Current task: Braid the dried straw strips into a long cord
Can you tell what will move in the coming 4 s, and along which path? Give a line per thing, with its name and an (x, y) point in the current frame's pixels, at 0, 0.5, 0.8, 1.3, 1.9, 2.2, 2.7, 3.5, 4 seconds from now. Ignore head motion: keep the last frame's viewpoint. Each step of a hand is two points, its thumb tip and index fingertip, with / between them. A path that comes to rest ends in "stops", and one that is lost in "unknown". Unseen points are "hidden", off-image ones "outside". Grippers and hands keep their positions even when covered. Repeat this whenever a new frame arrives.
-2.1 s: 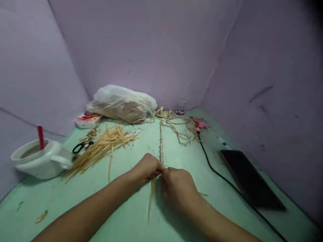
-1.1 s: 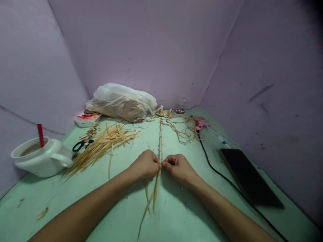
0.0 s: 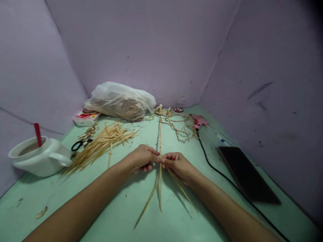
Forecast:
left hand: (161, 162)/(161, 160) (160, 167)/(158, 169) (156, 168)/(156, 168) (159, 168)/(159, 167) (160, 167)/(159, 168) (158, 167)/(157, 171) (167, 186)/(166, 184) (159, 167)/(158, 169) (159, 169)/(157, 167)
right hand: (158, 161)/(163, 166) (162, 166)/(162, 169) (166, 168)/(163, 170) (165, 175)/(161, 173) (161, 162)/(160, 165) (163, 166)/(165, 167) (162, 167)/(165, 165) (165, 166)/(163, 167) (165, 169)/(163, 173)

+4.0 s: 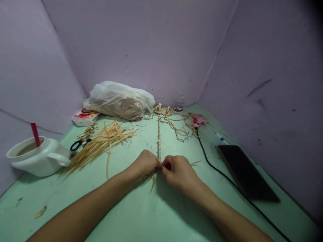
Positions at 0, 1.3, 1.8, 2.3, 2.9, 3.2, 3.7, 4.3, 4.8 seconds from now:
braided straw cord: (159, 148) (165, 135) (165, 137) (166, 137) (165, 136) (165, 136) (170, 131) (148, 125) (143, 128)
left hand: (158, 168)/(155, 166) (160, 163)/(159, 165) (160, 163)/(158, 164) (160, 160)/(164, 165) (159, 162)/(163, 167) (159, 161)/(163, 166) (160, 160)/(162, 165) (139, 134)/(139, 139) (139, 139)/(138, 144)
right hand: (164, 168)/(162, 171) (156, 116)/(162, 119) (159, 120)/(161, 120) (160, 119)/(160, 122) (159, 118)/(158, 119) (159, 118)/(160, 120) (157, 112)/(157, 112) (155, 124)/(155, 126) (143, 127)/(145, 135)

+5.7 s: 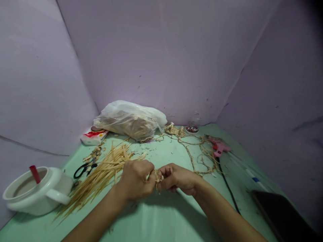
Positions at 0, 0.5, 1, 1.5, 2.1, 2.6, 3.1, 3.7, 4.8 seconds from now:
braided straw cord: (158, 177) (155, 169) (158, 172) (159, 172) (158, 171) (158, 172) (168, 165) (172, 144) (173, 145)
left hand: (150, 172)/(149, 178) (151, 166)/(153, 174) (150, 174)/(148, 180) (157, 174)/(150, 182) (154, 172)/(155, 177) (156, 170)/(156, 175) (169, 168)/(165, 171) unknown
right hand: (160, 189)/(162, 182) (153, 179)/(157, 175) (163, 173)/(164, 173) (160, 177)/(162, 177) (157, 178)/(160, 171) (158, 173)/(160, 173) (171, 162)/(170, 163) (173, 142)/(172, 143) (175, 147)/(176, 148)

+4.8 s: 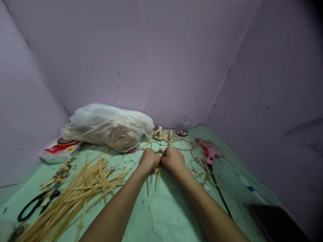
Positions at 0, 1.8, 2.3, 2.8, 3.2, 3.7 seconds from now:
braided straw cord: (161, 154) (168, 162) (166, 157) (164, 152) (162, 152) (160, 152)

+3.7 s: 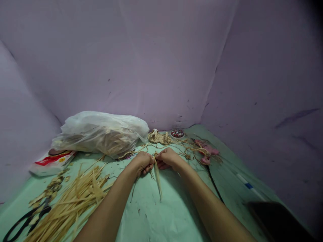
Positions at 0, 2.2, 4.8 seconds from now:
right hand: (156, 159)/(156, 161) (157, 159)/(156, 162) (158, 165)/(157, 167)

